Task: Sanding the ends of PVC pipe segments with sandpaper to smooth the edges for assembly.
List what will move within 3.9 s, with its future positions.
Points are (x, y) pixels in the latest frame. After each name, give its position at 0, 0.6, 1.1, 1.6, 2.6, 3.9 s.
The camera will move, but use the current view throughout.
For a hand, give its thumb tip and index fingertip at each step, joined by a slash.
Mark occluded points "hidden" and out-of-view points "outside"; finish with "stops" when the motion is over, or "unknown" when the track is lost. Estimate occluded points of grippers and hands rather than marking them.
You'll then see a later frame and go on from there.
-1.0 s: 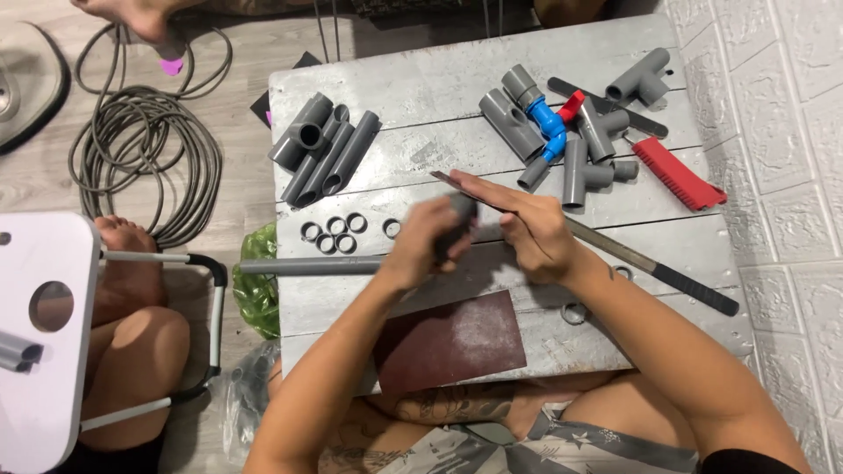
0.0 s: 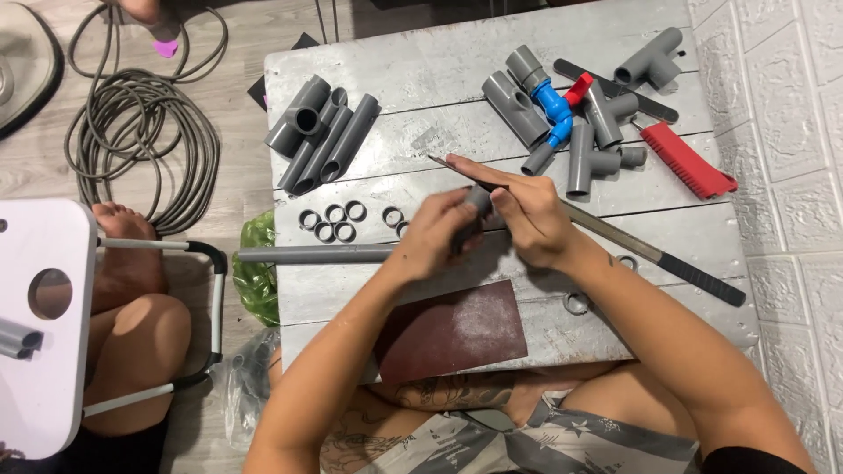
short gray PVC pipe segment: (469, 215) (457, 212) (455, 212) (456, 210) (430, 173) (443, 188)
small dark red sandpaper piece: (461, 172) (494, 146) (470, 176) (490, 184) (491, 179) (489, 158)
left hand: (471, 203)/(481, 215) (459, 211)/(474, 219) (452, 203)/(472, 213) (473, 222)/(475, 186) (428, 165)/(438, 145) (462, 188)/(449, 167)
right hand: (498, 191)/(456, 164) (529, 162)/(490, 122) (502, 197)/(463, 171) (492, 229)/(474, 198) (515, 210)/(492, 198) (505, 209)/(474, 155)

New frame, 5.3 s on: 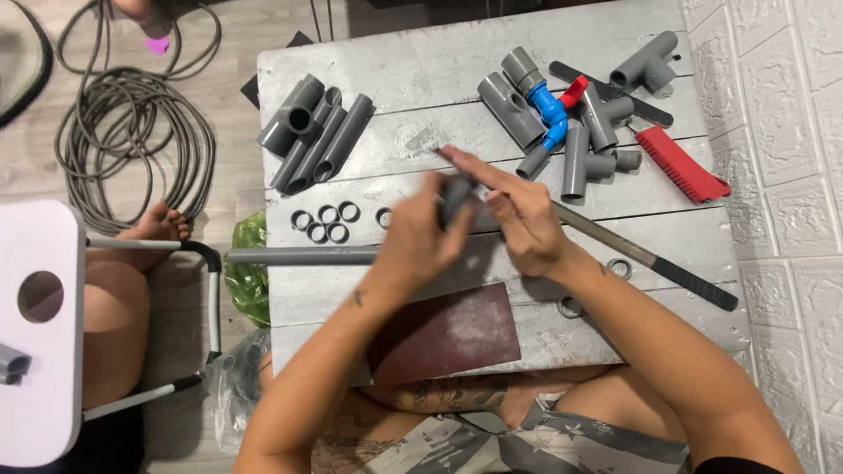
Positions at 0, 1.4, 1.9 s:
short gray PVC pipe segment: (454, 201) (427, 191) (430, 203)
small dark red sandpaper piece: (464, 169) (489, 151) (489, 151)
left hand: (478, 206)/(458, 188) (449, 183)/(415, 151) (442, 206)/(406, 171)
right hand: (490, 190)/(447, 158) (453, 219)/(447, 173) (468, 197)/(458, 193)

